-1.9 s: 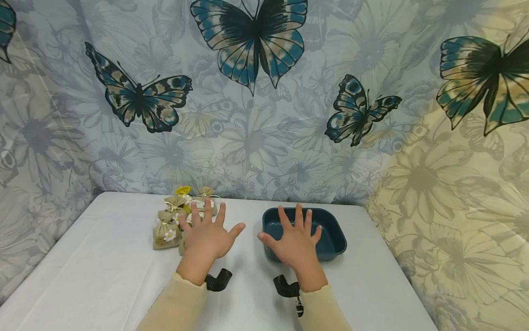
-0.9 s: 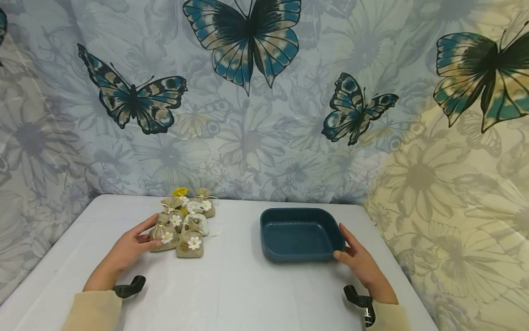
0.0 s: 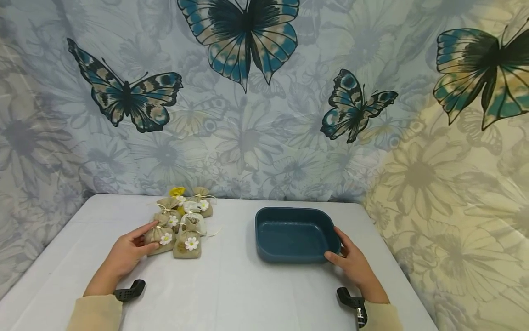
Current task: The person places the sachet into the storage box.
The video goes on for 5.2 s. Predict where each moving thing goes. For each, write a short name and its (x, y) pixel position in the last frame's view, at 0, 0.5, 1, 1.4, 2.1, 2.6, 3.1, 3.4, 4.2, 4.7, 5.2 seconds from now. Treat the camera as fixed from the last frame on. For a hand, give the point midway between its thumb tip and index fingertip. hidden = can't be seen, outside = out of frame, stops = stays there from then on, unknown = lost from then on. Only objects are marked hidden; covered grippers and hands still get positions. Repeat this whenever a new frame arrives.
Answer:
burlap sachet with white flower: (161, 236) (158, 238) (157, 238) (155, 239) (154, 237) (152, 230) (152, 223) (177, 219) (255, 215) (274, 214) (274, 219)
left hand: (165, 232) (163, 234) (163, 236) (160, 237) (157, 235) (155, 230) (154, 224) (178, 219) (263, 214) (281, 214) (282, 217)

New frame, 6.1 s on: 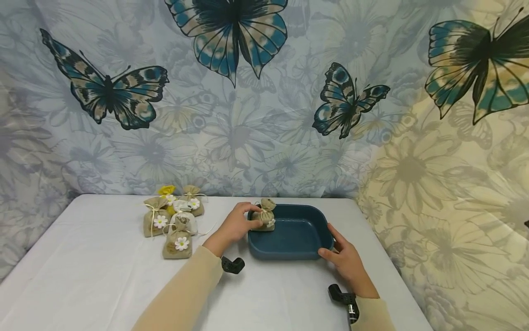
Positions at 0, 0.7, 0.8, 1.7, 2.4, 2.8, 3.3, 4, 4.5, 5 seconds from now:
burlap sachet with white flower: (178, 243) (178, 243) (178, 243) (178, 243) (178, 243) (175, 248) (176, 251) (179, 251) (183, 252) (203, 231)
left hand: (269, 217) (219, 223) (210, 225) (175, 230) (177, 236) (181, 238) (182, 245) (187, 247) (192, 249) (209, 229)

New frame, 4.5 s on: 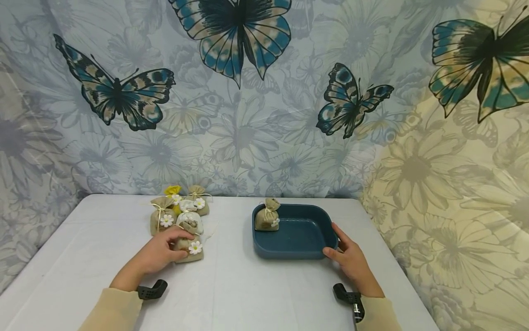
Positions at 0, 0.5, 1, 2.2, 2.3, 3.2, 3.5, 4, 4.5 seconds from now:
burlap sachet with white flower: (190, 248) (209, 228) (250, 204) (293, 209) (292, 210) (293, 219) stops
left hand: (198, 247) (215, 228) (256, 204) (302, 211) (301, 210) (298, 216) (290, 210) (257, 209) (224, 208)

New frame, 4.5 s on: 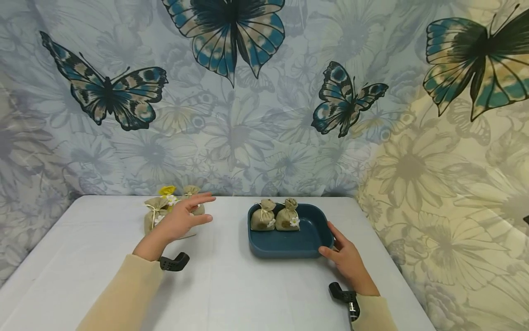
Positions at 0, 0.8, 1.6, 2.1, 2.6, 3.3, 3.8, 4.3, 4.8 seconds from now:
white sachet with flower: (185, 223) (185, 223) (187, 227) (187, 227) (187, 230) (188, 233) (187, 234) (190, 234) (209, 231)
left hand: (219, 208) (184, 219) (191, 226) (194, 236) (194, 234) (195, 236) (194, 235) (197, 234) (217, 233)

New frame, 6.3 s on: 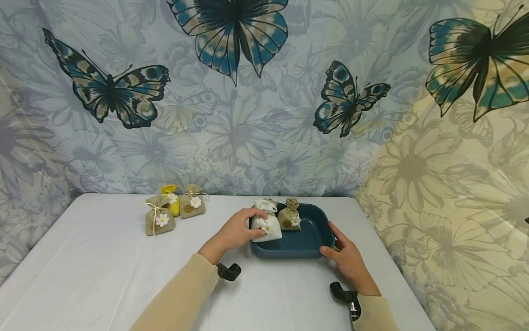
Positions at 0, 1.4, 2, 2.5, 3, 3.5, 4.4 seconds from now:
burlap sachet with white flower: (159, 219) (159, 219) (159, 219) (159, 219) (160, 222) (165, 228) (190, 233)
left hand: (274, 226) (239, 222) (172, 207) (167, 216) (170, 224) (174, 228) (199, 231)

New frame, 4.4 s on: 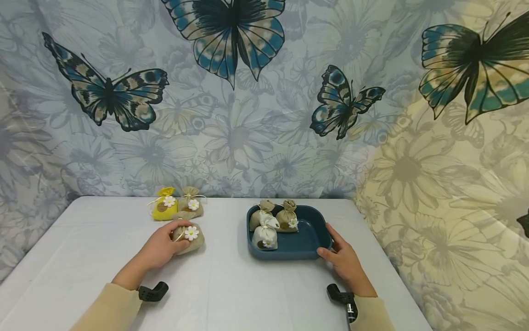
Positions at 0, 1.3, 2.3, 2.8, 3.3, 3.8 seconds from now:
burlap sachet with white flower: (188, 235) (281, 229) (292, 231) (290, 235) stops
left hand: (197, 233) (288, 226) (301, 226) (294, 222) (279, 212) (239, 204)

